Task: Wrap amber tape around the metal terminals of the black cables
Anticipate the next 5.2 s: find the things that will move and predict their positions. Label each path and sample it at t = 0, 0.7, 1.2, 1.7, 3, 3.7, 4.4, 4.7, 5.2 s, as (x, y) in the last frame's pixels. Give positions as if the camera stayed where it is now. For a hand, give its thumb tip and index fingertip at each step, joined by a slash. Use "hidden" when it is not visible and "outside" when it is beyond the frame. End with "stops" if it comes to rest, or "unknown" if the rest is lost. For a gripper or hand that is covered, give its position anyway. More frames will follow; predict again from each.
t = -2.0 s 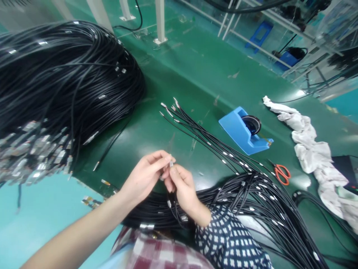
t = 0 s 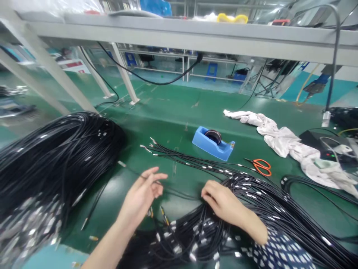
black cable with metal terminal: (147, 179) (195, 217) (198, 216) (201, 219) (205, 223) (197, 211) (191, 201) (190, 201) (187, 199)
piece of amber tape: hidden hidden hidden hidden (235, 144) (238, 159) (201, 206) (199, 203) (199, 201)
left hand: (159, 175)/(160, 172) (203, 235)/(202, 242) (204, 219)/(201, 228) (208, 221)/(205, 231) (212, 225)/(208, 235) unknown
right hand: (208, 193)/(205, 198) (199, 191)/(199, 196) (233, 145)/(229, 147) (231, 144)/(231, 146) (235, 146)/(236, 149) (233, 157)/(234, 157) (205, 201)/(200, 207) (205, 196)/(199, 202) (202, 202)/(201, 205)

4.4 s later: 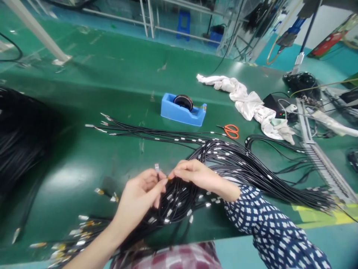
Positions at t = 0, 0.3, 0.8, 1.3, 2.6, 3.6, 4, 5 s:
black cable with metal terminal: (158, 176) (158, 175) (155, 174) (164, 180) (164, 179) (166, 184) (164, 184) (162, 185)
piece of amber tape: (169, 178) (167, 176) (166, 174) (164, 177) (163, 176) (165, 180) (163, 179) (162, 179)
left hand: (168, 179)/(164, 182) (167, 178)/(163, 186) (163, 175)/(162, 175) (167, 182)/(167, 166) (168, 180)/(165, 177) (169, 187)/(171, 193) (169, 184)/(164, 193) (167, 184)/(170, 191)
right hand: (173, 172)/(169, 179) (173, 167)/(168, 175) (169, 174)/(170, 177) (164, 178)/(168, 178) (164, 175)/(168, 178) (165, 184)/(169, 182) (163, 181)/(166, 180) (163, 176)/(163, 181)

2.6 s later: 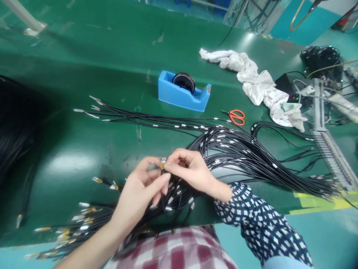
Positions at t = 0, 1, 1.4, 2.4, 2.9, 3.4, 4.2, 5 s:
blue tape dispenser: (183, 93) (183, 93) (183, 93) (183, 93) (184, 93) (184, 102) stops
black cable with metal terminal: (163, 170) (166, 175) (164, 174) (162, 176) (132, 190) hidden hidden hidden
black cable with metal terminal: hidden hidden hidden hidden hidden hidden (144, 162) (156, 167)
left hand: (168, 170)/(165, 166) (170, 177)/(172, 184) (169, 174)/(164, 183) (167, 174)/(170, 181) (148, 181)/(138, 187) (160, 180)/(163, 180) (150, 167)/(156, 175) (170, 184)/(169, 197)
right hand: (163, 166)/(168, 168) (164, 176)/(169, 173) (162, 172)/(166, 171) (162, 166)/(163, 171) (195, 101)/(208, 76) (188, 123)/(190, 111) (173, 149)/(163, 142) (152, 180)/(154, 177)

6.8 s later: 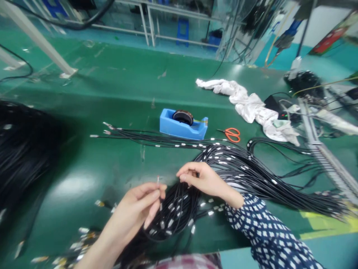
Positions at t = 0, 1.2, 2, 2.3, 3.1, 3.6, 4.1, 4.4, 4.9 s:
black cable with metal terminal: (161, 189) (166, 198) (167, 197) (170, 202) (162, 188) (156, 186) (165, 190) (168, 192) (168, 192)
piece of amber tape: hidden (204, 121) (203, 122) (206, 134) (174, 190) (171, 189) (171, 185) (168, 189) (168, 189)
left hand: (163, 189)/(163, 190) (170, 199)/(166, 205) (173, 197)/(169, 205) (175, 201)/(169, 212) (171, 190)/(168, 191) (167, 188)/(164, 194) (167, 191)/(165, 179) (169, 194)/(167, 183) (170, 196)/(168, 183)
right hand: (180, 175)/(178, 175) (208, 122)/(207, 123) (208, 124)/(208, 126) (206, 133)/(208, 133) (180, 180)/(172, 191) (177, 178)/(170, 181) (171, 189)/(175, 188) (167, 194)/(172, 191) (168, 191)/(173, 191)

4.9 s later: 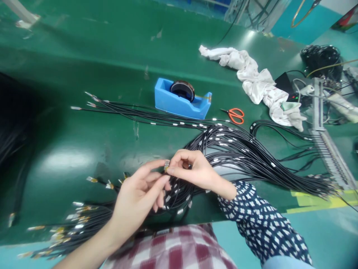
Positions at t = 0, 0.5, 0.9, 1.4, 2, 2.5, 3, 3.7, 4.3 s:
black cable with metal terminal: (166, 173) (166, 172) (166, 172) (165, 172) (165, 173) (166, 173) (166, 174) (166, 176) (151, 177)
piece of amber tape: (166, 169) (166, 168) (166, 169) (165, 169) (165, 169) (166, 169) (165, 169) (166, 171) (149, 169)
left hand: (168, 176)/(166, 163) (168, 175)/(166, 163) (169, 176)/(167, 163) (164, 168)/(165, 171) (169, 173)/(162, 182) (169, 174)/(167, 181) (173, 174)/(167, 176) (172, 178)/(172, 186) (157, 175)/(148, 184)
right hand: (166, 171)/(171, 172) (168, 170)/(172, 171) (167, 170)/(172, 171) (163, 173)/(169, 172) (167, 169)/(168, 171) (165, 173)/(168, 170) (166, 172)/(170, 170) (167, 177)/(168, 172) (176, 137)/(175, 137)

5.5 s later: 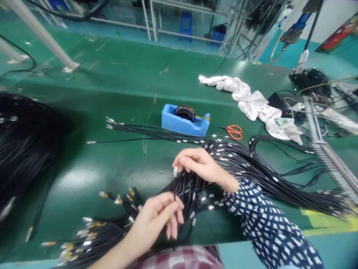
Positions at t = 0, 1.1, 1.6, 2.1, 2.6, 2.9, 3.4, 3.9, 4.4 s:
orange-handled scissors: (233, 132) (240, 127) (214, 190) (214, 193) (215, 198) (221, 183) (234, 133) hidden hidden
black cable with metal terminal: (175, 187) (186, 187) (189, 197) (189, 200) (190, 203) (189, 197) (171, 192) stops
left hand: (182, 201)/(183, 212) (189, 189)/(193, 187) (191, 198)/(197, 200) (190, 201)/(196, 203) (188, 204)/(196, 204) (188, 200)/(193, 201) (174, 198)/(180, 194) (173, 200)/(179, 203) (173, 199)/(179, 203)
right hand: (177, 160)/(174, 168) (241, 131)/(237, 126) (210, 204)/(221, 189) (212, 200)/(226, 192) (210, 211)/(226, 200) (212, 185)/(228, 182) (225, 123)/(222, 121) (207, 128)/(207, 113) (205, 124)/(206, 126)

